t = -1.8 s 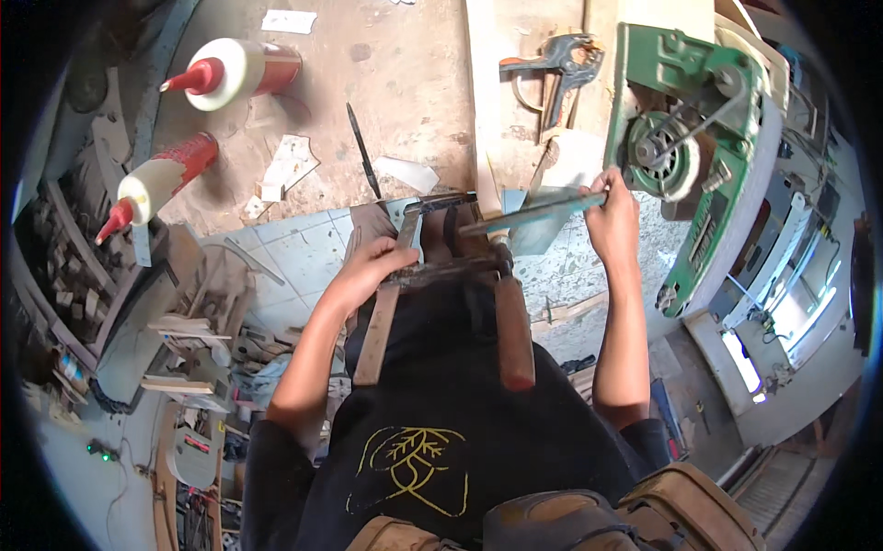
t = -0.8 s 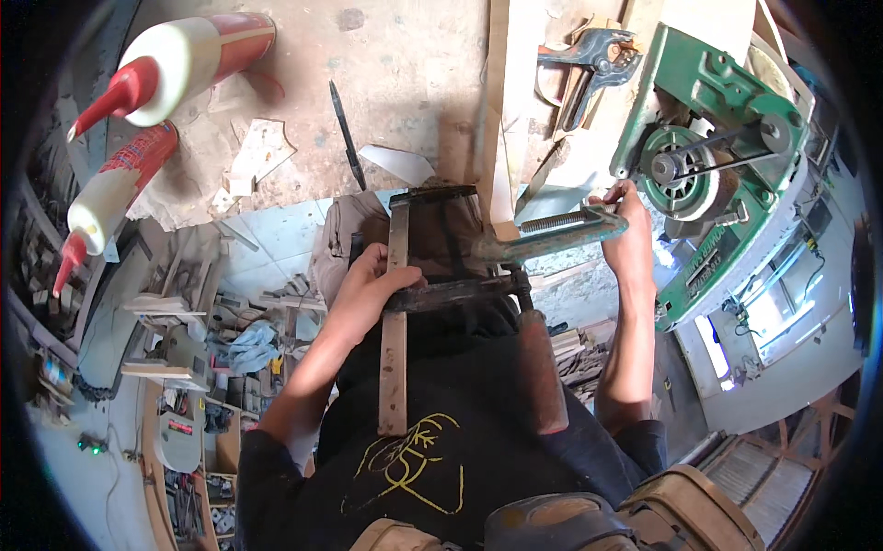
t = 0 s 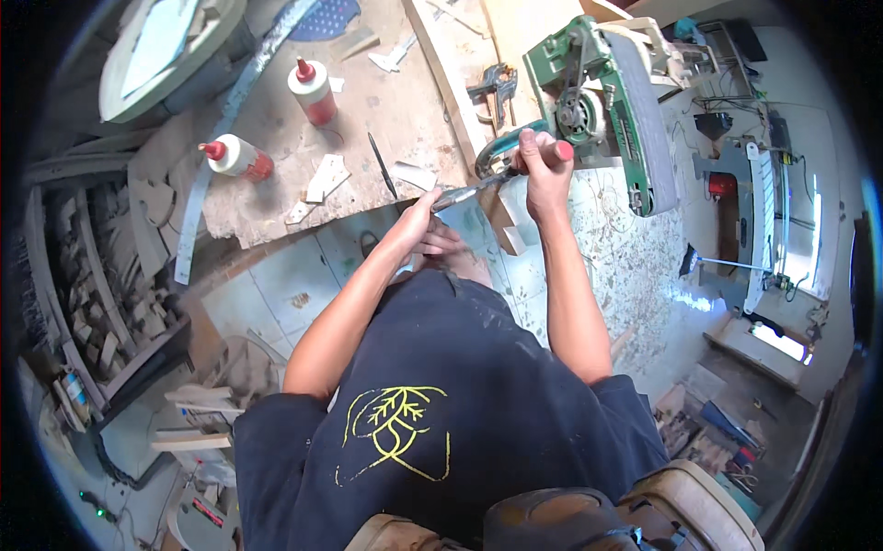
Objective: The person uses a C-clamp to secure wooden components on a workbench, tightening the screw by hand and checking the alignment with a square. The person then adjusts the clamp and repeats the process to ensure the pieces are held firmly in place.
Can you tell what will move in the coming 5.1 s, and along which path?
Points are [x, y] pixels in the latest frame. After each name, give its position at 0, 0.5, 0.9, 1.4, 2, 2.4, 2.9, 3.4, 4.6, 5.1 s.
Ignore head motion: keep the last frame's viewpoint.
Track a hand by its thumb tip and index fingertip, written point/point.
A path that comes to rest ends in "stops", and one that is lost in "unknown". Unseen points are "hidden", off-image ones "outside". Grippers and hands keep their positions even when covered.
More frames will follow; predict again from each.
steel F-clamp with red handle: [469, 191] [484, 155] [566, 174] [644, 379] [634, 367] [588, 241] [523, 165] [534, 130] [569, 113] [574, 111]
green C-clamp: [502, 143] [502, 143] [502, 143] [660, 321] [662, 314] [548, 214] [494, 156] [492, 130] [533, 117] [544, 115]
wooden guitar neck blank: [466, 131] [466, 131] [466, 131] [571, 225] [580, 213] [474, 153] [437, 130] [442, 113] [485, 117] [496, 102]
left hand: [436, 191]/[444, 216] [355, 186]/[378, 209] [399, 149]/[424, 167] [619, 213]/[620, 211] [649, 220]/[629, 194] [505, 103]/[488, 105] [459, 87]/[456, 87] [457, 65]/[455, 67] [487, 75]/[474, 76] [440, 99]/[448, 82]
right hand: [522, 136]/[524, 154] [603, 70]/[592, 97] [739, 138]/[707, 169] [760, 341]/[737, 340] [701, 303]/[685, 305] [624, 213]/[614, 206] [567, 168]/[556, 163] [564, 146]/[548, 141] [584, 128]/[564, 130] [591, 130]/[571, 142]

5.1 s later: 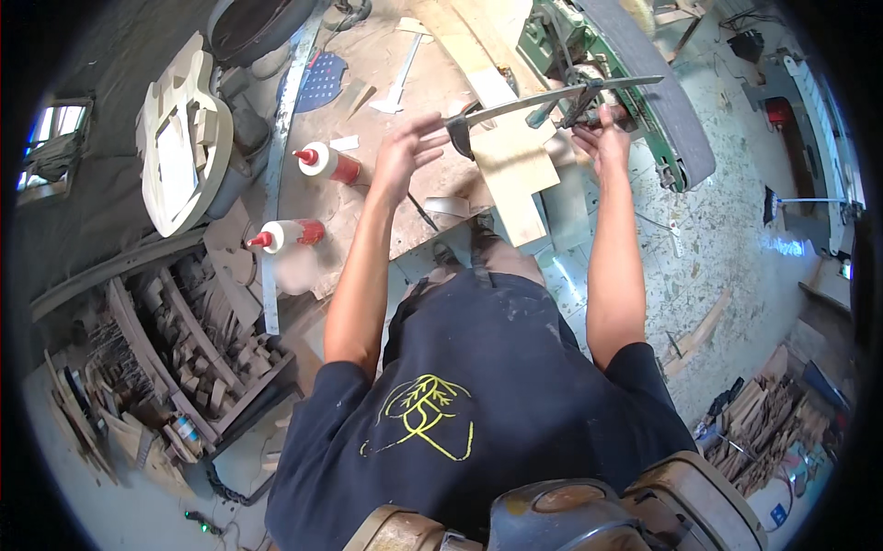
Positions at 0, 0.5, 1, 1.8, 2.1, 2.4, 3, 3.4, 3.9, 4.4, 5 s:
white headstock template: [370, 227] [370, 227] [370, 227] [370, 227] [366, 202] [404, 198] [504, 158] [510, 144] [510, 148] [504, 162] [504, 162]
left hand: [433, 137]/[439, 114] [455, 132]/[459, 130] [419, 162]/[416, 150] [384, 235]/[359, 226] [376, 216]/[351, 204] [415, 206]/[384, 191] [505, 179]/[474, 160] [513, 166]/[482, 154] [516, 169]/[484, 156] [435, 225]/[428, 222] [489, 228]/[476, 219]
right hand: [605, 105]/[592, 123] [591, 116]/[573, 125] [591, 136]/[576, 145] [561, 236]/[556, 242] [558, 245]/[552, 252] [557, 251]/[552, 256] [570, 192]/[561, 197] [565, 174]/[558, 180] [526, 141]/[525, 152] [523, 134]/[526, 147] [529, 132]/[529, 144]

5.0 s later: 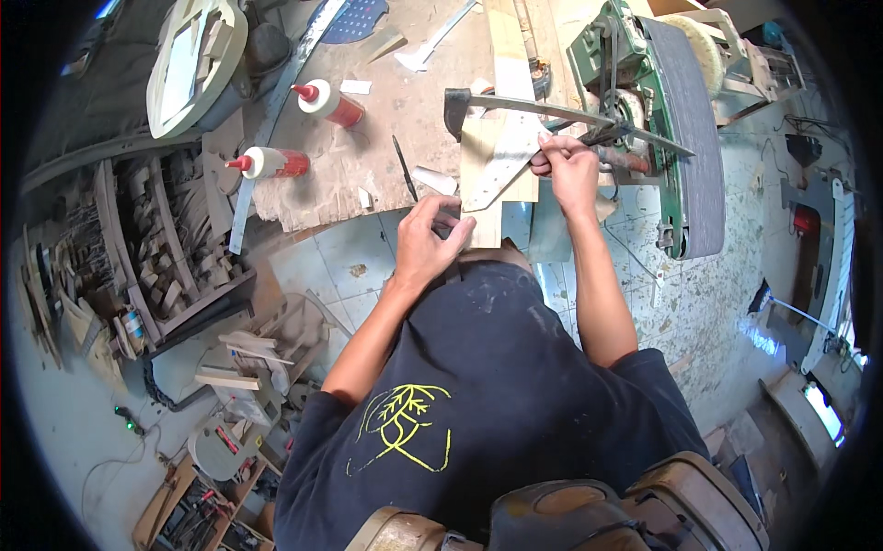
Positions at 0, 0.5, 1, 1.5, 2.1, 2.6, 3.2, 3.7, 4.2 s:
steel F-clamp with red handle: [604, 124] [604, 124] [604, 124] [604, 124] [604, 124] [604, 124] [604, 124] [604, 124] [548, 103]
green C-clamp: [563, 123] [563, 123] [563, 123] [563, 123] [563, 123] [563, 123] [563, 123] [563, 123] [542, 110]
wooden guitar neck blank: [512, 90] [512, 90] [512, 90] [512, 90] [512, 90] [512, 90] [512, 90] [512, 90] [506, 112]
white headstock template: [505, 158] [500, 159] [499, 161] [504, 162] [507, 163] [518, 159] [550, 217] [536, 239] [558, 140]
small pale wood block: [366, 198] [366, 198] [376, 181] [456, 199] [457, 200] [456, 197] [458, 200] [400, 172] [469, 39]
left hand: [465, 220]/[455, 205] [362, 202]/[352, 207] [379, 191]/[376, 194] [446, 205]/[453, 191] [455, 210]/[458, 194] [455, 209]/[452, 190] [458, 208]/[459, 193] [402, 179]/[408, 174] [460, 38]/[470, 47]
right hand: [544, 138]/[540, 150] [549, 135]/[547, 141] [551, 134]/[547, 143] [545, 135]/[543, 142] [544, 135]/[541, 144] [553, 129]/[545, 138] [582, 169]/[566, 160] [582, 206]/[572, 203] [630, 143]/[623, 135]

